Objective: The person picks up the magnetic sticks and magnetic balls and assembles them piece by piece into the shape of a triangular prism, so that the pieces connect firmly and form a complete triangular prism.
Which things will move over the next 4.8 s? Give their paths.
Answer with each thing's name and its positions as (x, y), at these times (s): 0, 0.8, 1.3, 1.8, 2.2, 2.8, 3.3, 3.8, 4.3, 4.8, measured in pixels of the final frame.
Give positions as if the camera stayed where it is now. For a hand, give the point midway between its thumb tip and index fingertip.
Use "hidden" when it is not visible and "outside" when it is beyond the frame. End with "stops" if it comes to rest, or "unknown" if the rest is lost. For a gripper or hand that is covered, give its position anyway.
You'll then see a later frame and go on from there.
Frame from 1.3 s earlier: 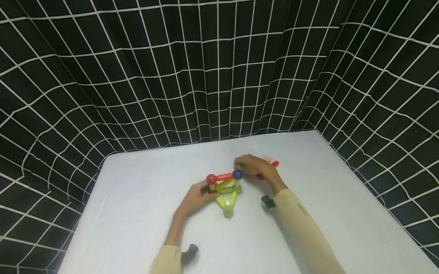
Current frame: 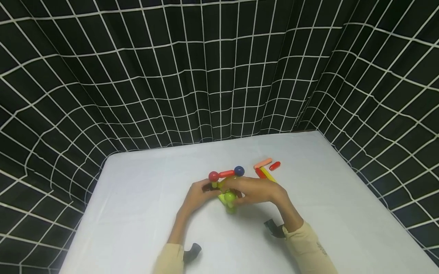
red magnetic stick: (260, 174) (260, 174) (259, 175) (255, 178) (240, 183) (237, 183) stops
red magnetic stick: (274, 166) (274, 166) (274, 166) (274, 166) (274, 166) (274, 166) (274, 166) (276, 169) (277, 171) (265, 165)
right hand: (232, 198) (270, 166) (266, 179) (260, 181) (246, 186) (242, 185) (240, 185) (262, 162) (282, 172) (262, 170)

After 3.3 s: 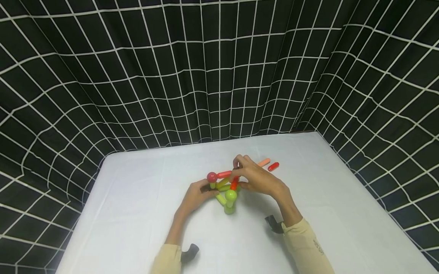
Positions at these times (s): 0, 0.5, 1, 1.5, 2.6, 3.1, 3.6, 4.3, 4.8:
magnetic stick-and-ball prism frame: (226, 187) (226, 187) (226, 187) (226, 187) (224, 194) (225, 191) (222, 179) (220, 177) (219, 176)
green magnetic ball: (231, 196) (231, 196) (231, 196) (231, 196) (231, 196) (231, 196) (236, 178) (233, 173) (233, 173)
red magnetic stick: (235, 183) (235, 183) (235, 183) (235, 183) hidden hidden (228, 168) (224, 165) (223, 165)
red magnetic stick: (274, 167) (275, 170) (276, 172) (264, 166) (222, 187) (221, 186) (222, 179) stops
yellow magnetic stick: (268, 178) (268, 178) (268, 178) (268, 178) (268, 178) (268, 178) (265, 175) (261, 186) (222, 190)
right hand: (238, 186) (261, 163) (281, 173) (261, 170) (221, 191) (227, 182) (271, 176) (274, 191) (235, 196)

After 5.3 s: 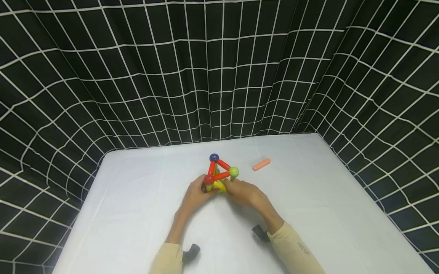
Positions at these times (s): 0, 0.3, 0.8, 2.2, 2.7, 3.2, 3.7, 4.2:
green magnetic ball: (234, 172) (234, 173) (233, 173) (212, 176) (212, 178) (212, 180) (212, 180) hidden
red magnetic stick: (224, 165) (224, 165) (224, 165) (225, 174) (225, 176) (226, 178) (225, 177) hidden
red magnetic stick: (222, 176) (221, 175) (221, 176) (217, 165) (218, 167) (217, 168) (216, 168) hidden
pink magnetic stick: (262, 164) (262, 164) (262, 164) (262, 164) (261, 167) (264, 182) (235, 191) hidden
right hand: (230, 193) (232, 192) (232, 191) (263, 178) (272, 171) (277, 186) (246, 199) unknown

